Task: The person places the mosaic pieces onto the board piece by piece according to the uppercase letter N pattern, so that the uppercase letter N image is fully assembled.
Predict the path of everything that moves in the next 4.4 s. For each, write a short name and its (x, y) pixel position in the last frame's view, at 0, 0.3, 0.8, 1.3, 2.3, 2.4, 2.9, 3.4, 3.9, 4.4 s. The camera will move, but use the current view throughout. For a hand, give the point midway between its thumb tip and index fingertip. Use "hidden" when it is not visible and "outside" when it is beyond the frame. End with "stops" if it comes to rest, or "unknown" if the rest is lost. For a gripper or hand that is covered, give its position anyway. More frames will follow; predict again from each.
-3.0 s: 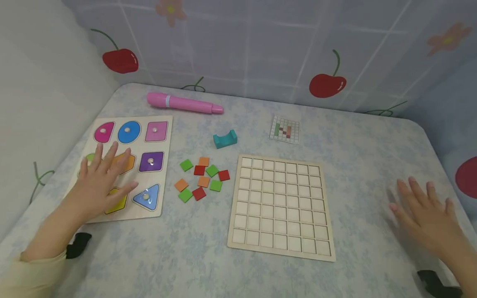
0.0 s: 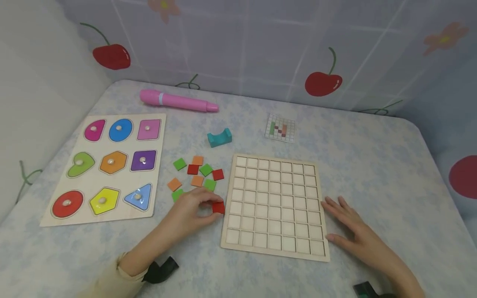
red square tile: (218, 208) (269, 216) (290, 226) stops
green square tile: (177, 195) (177, 195) (177, 195) (177, 195) (179, 194) (179, 194) (185, 194) (187, 192) (238, 206) (248, 220)
left hand: (225, 209) (274, 218) (295, 229) (295, 233) (181, 196) (180, 196) (186, 196) (189, 194) (239, 206) (251, 221)

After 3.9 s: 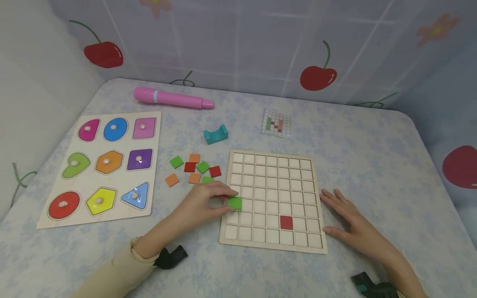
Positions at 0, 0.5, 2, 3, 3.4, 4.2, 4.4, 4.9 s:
green square tile: (236, 203) (246, 216) stops
green square tile: (206, 180) (206, 180) (206, 180) (215, 185) (246, 201) (247, 206) stops
left hand: (237, 203) (249, 217) (211, 184) (218, 185) (249, 201) stops

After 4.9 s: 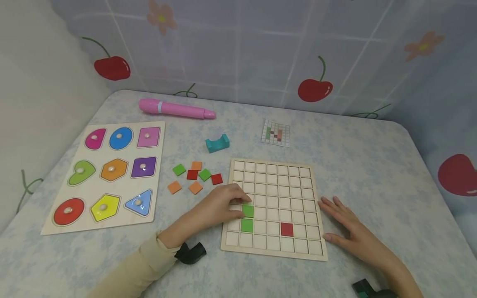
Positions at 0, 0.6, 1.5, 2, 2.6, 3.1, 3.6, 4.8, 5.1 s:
green square tile: (205, 175) (205, 175) (206, 175) (210, 169) (247, 196) stops
left hand: (251, 210) (235, 189) (210, 174) (213, 169) (251, 194) (252, 197) (227, 175) (184, 168) (191, 164)

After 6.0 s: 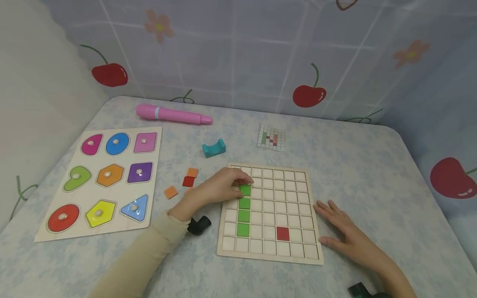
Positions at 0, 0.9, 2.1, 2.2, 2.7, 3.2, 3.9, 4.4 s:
orange square tile: hidden hidden (192, 195) (192, 195) (195, 194) (261, 201) (282, 217) (282, 219)
left hand: (250, 189) (240, 187) (196, 193) (196, 193) (201, 193) (263, 201) (285, 217) (284, 214)

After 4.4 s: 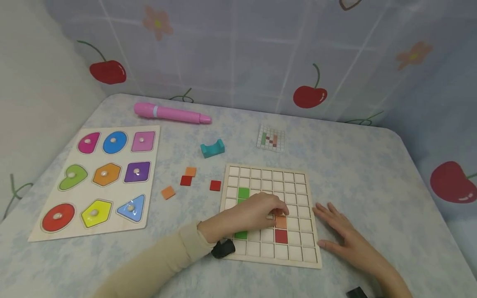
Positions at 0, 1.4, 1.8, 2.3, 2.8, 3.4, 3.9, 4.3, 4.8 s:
orange square tile: hidden (170, 191) (178, 191) (221, 188) (274, 200) (278, 205) (280, 207) stops
left hand: (283, 217) (175, 191) (184, 191) (225, 189) (279, 200) (283, 205) (282, 203) (283, 205) (215, 168)

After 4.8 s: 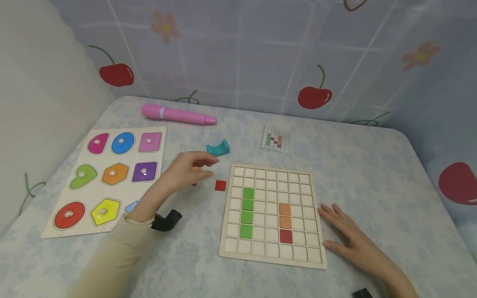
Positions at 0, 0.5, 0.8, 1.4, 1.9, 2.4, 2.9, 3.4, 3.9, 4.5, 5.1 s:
orange square tile: (197, 170) (196, 172) (203, 175) (207, 176) (226, 175) (278, 188) (284, 196) stops
left hand: (220, 168) (203, 169) (208, 172) (209, 175) (229, 174) (281, 189) (288, 197) (282, 192) (209, 177) (195, 178) (198, 183)

